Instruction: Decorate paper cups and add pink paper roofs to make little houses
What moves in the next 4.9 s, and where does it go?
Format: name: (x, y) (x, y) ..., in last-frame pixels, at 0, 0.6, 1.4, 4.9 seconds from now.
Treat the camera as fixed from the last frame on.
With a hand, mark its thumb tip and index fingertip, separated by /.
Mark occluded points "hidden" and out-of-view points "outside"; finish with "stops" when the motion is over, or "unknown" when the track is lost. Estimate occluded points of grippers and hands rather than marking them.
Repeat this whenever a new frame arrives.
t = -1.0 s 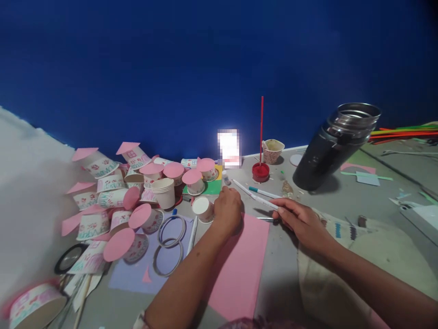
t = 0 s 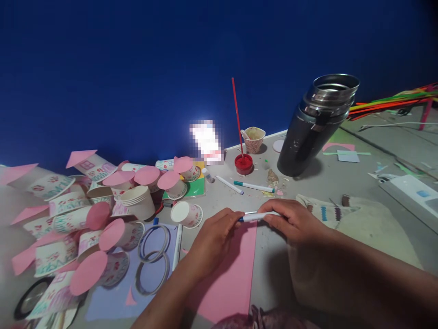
black-handled scissors: (267, 213) (276, 214) hidden (231, 225)
white marker pen: (261, 217) (236, 190) (226, 201) (226, 201)
blue marker cap: (241, 219) (223, 196) (219, 214) hidden
left hand: (234, 221)/(248, 216) (221, 199)/(227, 186) (204, 281)/(196, 279) unknown
right hand: (264, 215)/(259, 218) (271, 199)/(273, 199) unknown

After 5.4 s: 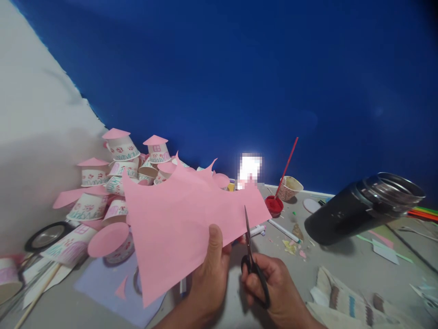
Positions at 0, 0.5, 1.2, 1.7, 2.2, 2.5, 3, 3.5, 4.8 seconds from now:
pink paper sheet: hidden (187, 222) (187, 220) (185, 219) (184, 218) (180, 215) (179, 215) (180, 214) (180, 207)
black-handled scissors: (251, 260) (250, 262) (252, 261) (251, 264) (250, 265) (249, 267) (249, 268) (249, 268) (248, 272)
right hand: (238, 282)/(243, 286) (242, 283)/(243, 291) (243, 283)/(244, 289) (243, 286)/(245, 293) (239, 288)/(243, 295) (237, 290)/(244, 297) (239, 295)/(244, 298) (236, 294)/(245, 299) (232, 297)/(244, 299)

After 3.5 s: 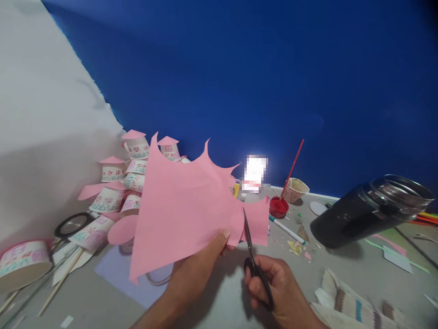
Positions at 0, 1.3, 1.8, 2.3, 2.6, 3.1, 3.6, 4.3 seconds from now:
pink paper sheet: (190, 207) (191, 200) (193, 199) (194, 198) (198, 198) (201, 197) stops
black-handled scissors: (253, 261) (252, 264) (251, 265) (250, 268) (251, 268) (252, 265) (252, 268) (250, 272)
left hand: (222, 229)/(226, 253) (219, 233)/(215, 254) (213, 238)/(208, 260) (212, 237)/(205, 259) (212, 237)/(202, 261) (215, 237)/(202, 260) (210, 239)/(200, 259) (205, 244)/(199, 264)
right hand: (241, 282)/(249, 290) (237, 285)/(248, 290) (239, 289)/(248, 293) (244, 295)/(250, 296) (242, 295)/(249, 295) (240, 291)/(249, 292) (242, 296)/(252, 297) (240, 300)/(251, 301)

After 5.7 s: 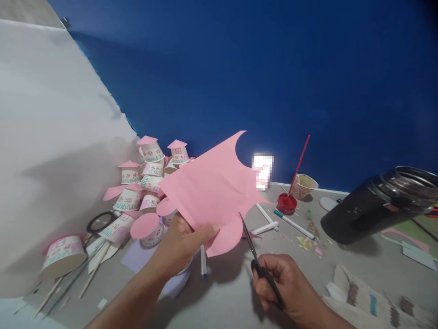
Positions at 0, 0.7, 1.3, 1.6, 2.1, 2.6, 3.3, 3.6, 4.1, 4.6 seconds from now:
pink paper sheet: (216, 192) (220, 195) (224, 197) (225, 198) (228, 201) (229, 203) (230, 205) (231, 206) stops
black-handled scissors: (259, 263) (258, 265) (257, 266) (258, 267) (258, 269) (258, 271) stops
left hand: (219, 225)/(217, 225) (220, 224)/(223, 222) (219, 228)/(218, 231) (217, 231)/(217, 234) (218, 233)/(213, 238) unknown
right hand: (251, 290)/(260, 290) (251, 291)/(260, 293) (251, 294)/(261, 296) (252, 294)/(259, 296) (251, 297)/(263, 298) (250, 299)/(261, 299) (251, 303)/(263, 302) stops

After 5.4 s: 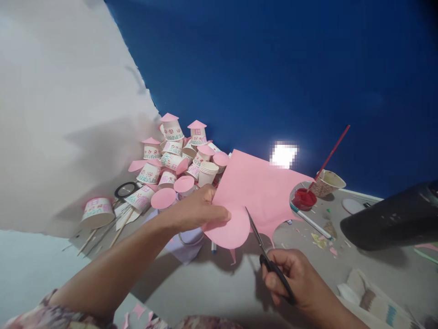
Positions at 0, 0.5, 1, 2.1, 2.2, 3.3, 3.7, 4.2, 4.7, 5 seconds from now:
pink paper sheet: (254, 196) (254, 196) (256, 198) (259, 204) (259, 204) (264, 196) (267, 197) (274, 201) stops
black-handled scissors: (267, 259) (267, 257) (268, 255) (268, 257) (268, 257) (276, 241) stops
left hand: (228, 220)/(216, 221) (227, 217)/(209, 212) (230, 216)/(217, 208) (229, 219)/(216, 208) (229, 219)/(216, 208) (236, 192)/(236, 196) (252, 193)/(252, 198) (257, 196)/(252, 204) stops
right hand: (259, 282)/(270, 286) (260, 280)/(272, 285) (261, 278)/(273, 284) (257, 274)/(276, 285) (257, 274)/(275, 286) (275, 247)/(274, 269) (276, 250)/(272, 270) (277, 247)/(270, 266) (280, 249)/(272, 268) (280, 250)/(274, 269)

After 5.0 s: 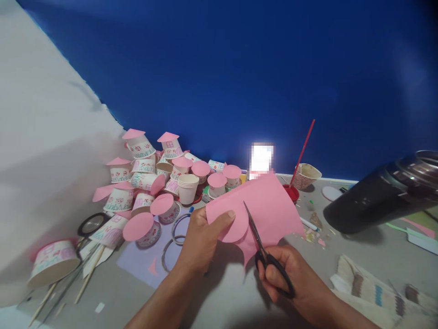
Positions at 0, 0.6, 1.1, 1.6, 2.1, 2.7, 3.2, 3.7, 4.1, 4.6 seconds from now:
pink paper sheet: (256, 212) (256, 217) (255, 220) (254, 222) (252, 226) (250, 230) (248, 236) (246, 239) (246, 240) (244, 244)
black-handled scissors: (264, 253) (264, 256) (263, 258) (263, 259) (263, 260) (262, 262) (262, 263) (262, 265) stops
left hand: (237, 211)/(233, 221) (234, 214)/(232, 221) (234, 216)/(228, 223) (233, 217)/(227, 224) (233, 220)/(229, 228) (232, 223)/(227, 229) (231, 228)/(221, 234) (228, 229)/(219, 238) (227, 231)/(213, 238) (226, 233)/(208, 237)
right hand: (265, 269)/(266, 285) (266, 273)/(267, 287) (265, 274)/(266, 288) (264, 275)/(268, 290) (263, 277)/(265, 292) (255, 283)/(265, 293) (255, 284)/(266, 296) (255, 289)/(264, 299) (254, 289)/(266, 299) (259, 290)/(264, 300)

